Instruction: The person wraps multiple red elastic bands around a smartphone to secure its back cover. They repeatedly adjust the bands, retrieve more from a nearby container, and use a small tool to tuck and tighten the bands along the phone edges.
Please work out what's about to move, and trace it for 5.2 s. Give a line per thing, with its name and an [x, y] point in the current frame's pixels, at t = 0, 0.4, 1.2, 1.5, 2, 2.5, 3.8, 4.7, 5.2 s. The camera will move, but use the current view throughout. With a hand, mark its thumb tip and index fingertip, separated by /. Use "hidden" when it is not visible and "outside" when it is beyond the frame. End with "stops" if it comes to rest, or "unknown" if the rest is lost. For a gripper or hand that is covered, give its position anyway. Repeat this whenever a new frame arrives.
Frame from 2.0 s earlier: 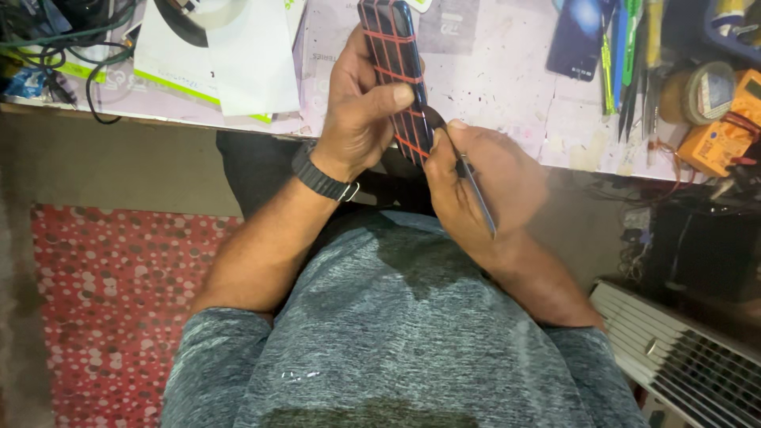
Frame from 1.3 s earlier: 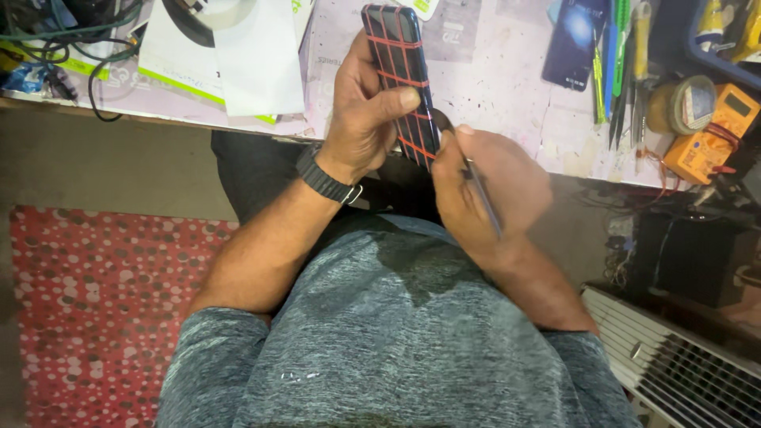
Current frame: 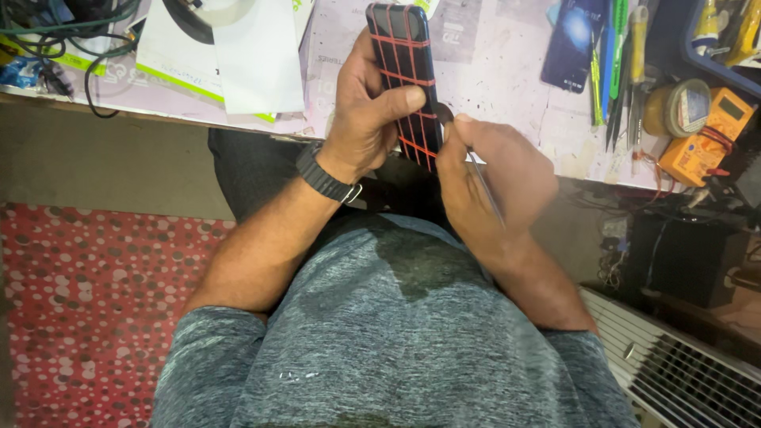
smartphone wrapped in red elastic bands: [404, 86] [411, 87] [407, 87] [402, 88] [403, 87] [402, 86] [405, 82] [446, 105] [462, 129]
metal pry tool with blue and black handle: [476, 166] [481, 153] [485, 146] [548, 140] [540, 91] stops
left hand: [419, 96]/[411, 36] [424, 96]/[414, 43] [419, 92]/[411, 38] [403, 94]/[406, 40] [406, 94]/[401, 43] [410, 102]/[404, 42] [424, 90]/[413, 61] [419, 85]/[457, 45] [455, 118]/[446, 42]
right hand: [452, 132]/[463, 121] [457, 130]/[469, 119] [462, 138]/[474, 126] [512, 146]/[521, 125] [496, 113]/[504, 103] [428, 108]/[439, 105] [438, 146]/[439, 130] [487, 124]/[471, 111] [488, 136]/[469, 128]

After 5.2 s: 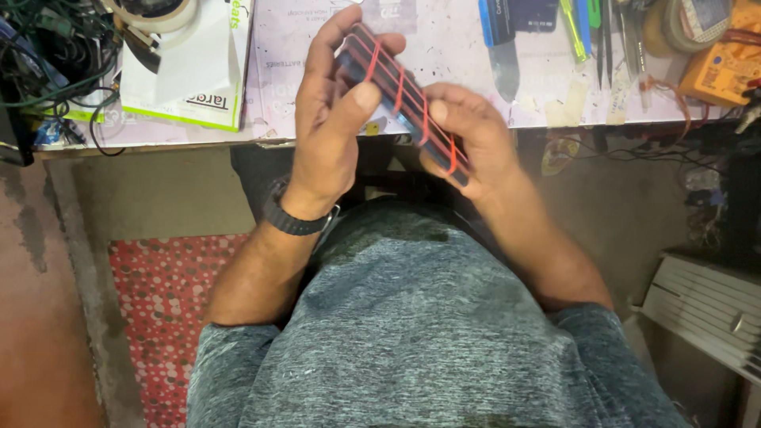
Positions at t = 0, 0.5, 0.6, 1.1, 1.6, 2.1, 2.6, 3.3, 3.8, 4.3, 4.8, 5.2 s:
smartphone wrapped in red elastic bands: [403, 105] [385, 139] [382, 145] [389, 138] [385, 137] [395, 140] [409, 114] [430, 93] [437, 94] [434, 94] [443, 99] [442, 102]
left hand: [373, 96]/[357, 24] [365, 146]/[355, 117] [361, 152]/[353, 123] [362, 151]/[349, 130] [369, 144]/[352, 121] [380, 144]/[374, 125] [374, 132]/[372, 107] [387, 109]/[370, 81] [396, 117]/[374, 96] [395, 112]/[373, 90] [402, 121]/[384, 100] [409, 135]/[374, 86]
right hand: [439, 106]/[422, 102] [415, 160]/[436, 144] [415, 161]/[432, 151] [422, 151]/[430, 152] [409, 146]/[431, 132] [407, 149]/[425, 130] [428, 127]/[481, 64] [434, 151]/[471, 122] [429, 157]/[466, 135] [430, 154]/[464, 137] [435, 157]/[469, 145] [436, 142]/[471, 119]

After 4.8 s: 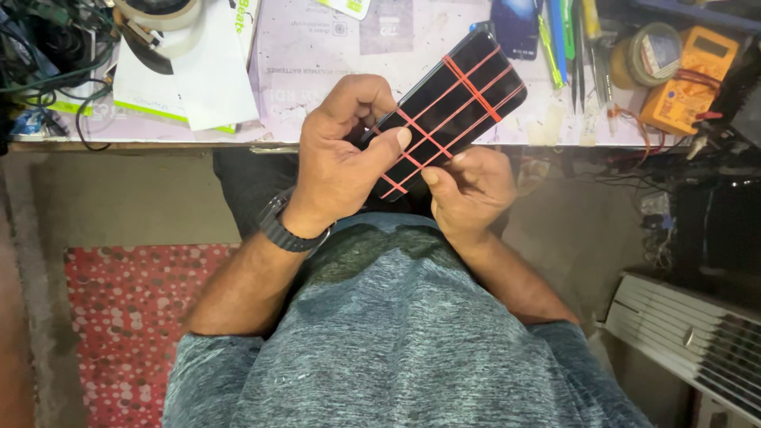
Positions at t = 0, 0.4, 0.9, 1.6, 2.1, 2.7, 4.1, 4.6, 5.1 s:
smartphone wrapped in red elastic bands: [442, 115] [442, 119] [455, 128] [448, 133] [441, 132] [423, 106] [419, 147] [423, 154] [387, 127]
left hand: [405, 134]/[391, 113] [414, 146]/[386, 99] [425, 154]/[426, 137] [419, 153]/[416, 138] [407, 142]/[403, 134] [376, 110]/[375, 106] [390, 146]/[379, 132] [399, 161]/[392, 145] [343, 144]/[388, 77]
right hand: [430, 170]/[463, 160] [431, 156]/[464, 137] [433, 148]/[454, 118] [424, 155]/[444, 128] [420, 159]/[438, 127] [438, 150]/[429, 140] [464, 166]/[450, 138] [458, 172]/[449, 145] [435, 163]/[420, 146]

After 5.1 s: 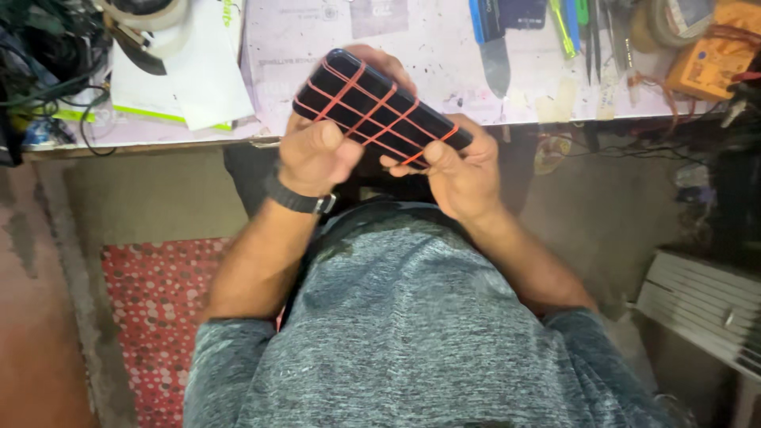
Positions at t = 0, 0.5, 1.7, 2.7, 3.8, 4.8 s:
smartphone wrapped in red elastic bands: [380, 111] [364, 108] [349, 134] [354, 125] [366, 128] [421, 157]
left hand: [327, 132]/[376, 57] [257, 98]/[373, 75] [235, 97]/[350, 108] [267, 97]/[359, 103] [305, 117]/[341, 82] [402, 176]/[395, 153]
right hand: [436, 146]/[420, 129] [413, 154]/[396, 130] [383, 192]/[390, 157] [386, 185]/[395, 146] [402, 166]/[414, 140] [447, 161]/[457, 147]

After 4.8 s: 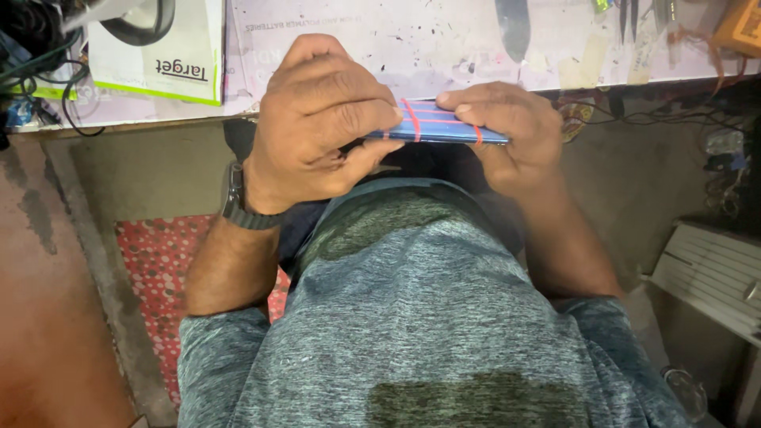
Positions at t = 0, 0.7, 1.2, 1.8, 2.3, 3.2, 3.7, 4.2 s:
smartphone wrapped in red elastic bands: [422, 124] [418, 125] [416, 123] [418, 117] [403, 47] [391, 42] stops
left hand: [401, 146]/[392, 120] [403, 138]/[395, 122] [399, 133]/[391, 123] [399, 126]/[400, 116] [380, 53]/[376, 40] [382, 50]/[380, 39] [374, 55]/[376, 37] [383, 50]/[382, 39]
right hand: [452, 128]/[464, 112] [451, 130]/[459, 110] [450, 132]/[455, 109] [449, 126]/[455, 103] [415, 55]/[427, 22] [398, 45]/[400, 28] [406, 45]/[401, 28] [397, 48]/[395, 33]

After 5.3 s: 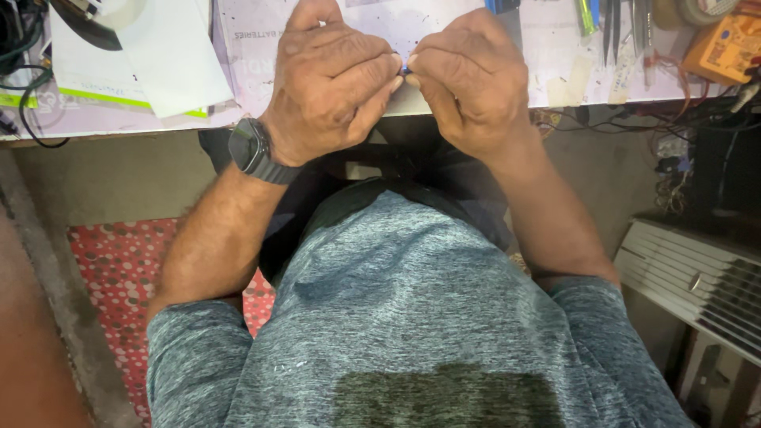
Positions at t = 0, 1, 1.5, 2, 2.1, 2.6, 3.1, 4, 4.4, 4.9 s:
smartphone wrapped in red elastic bands: [404, 71] [401, 71] [401, 67] [389, 69] [388, 69] [389, 70] [389, 70] [394, 62] [394, 64] [409, 109]
left hand: [389, 78]/[392, 67] [372, 88]/[377, 66] [364, 77]/[373, 60] [375, 81]/[376, 63] [375, 80]/[378, 64] [375, 76]/[383, 63] [376, 75]/[384, 66] [354, 71]/[358, 53] [353, 53]/[349, 41] [369, 136]/[356, 106]
right hand: [407, 69]/[416, 61] [423, 64]/[428, 52] [422, 59]/[431, 44] [395, 72]/[396, 55] [398, 75]/[399, 58] [398, 75]/[399, 62] [393, 75]/[399, 63] [422, 48]/[431, 38] [446, 66]/[445, 42] [475, 97]/[476, 88]

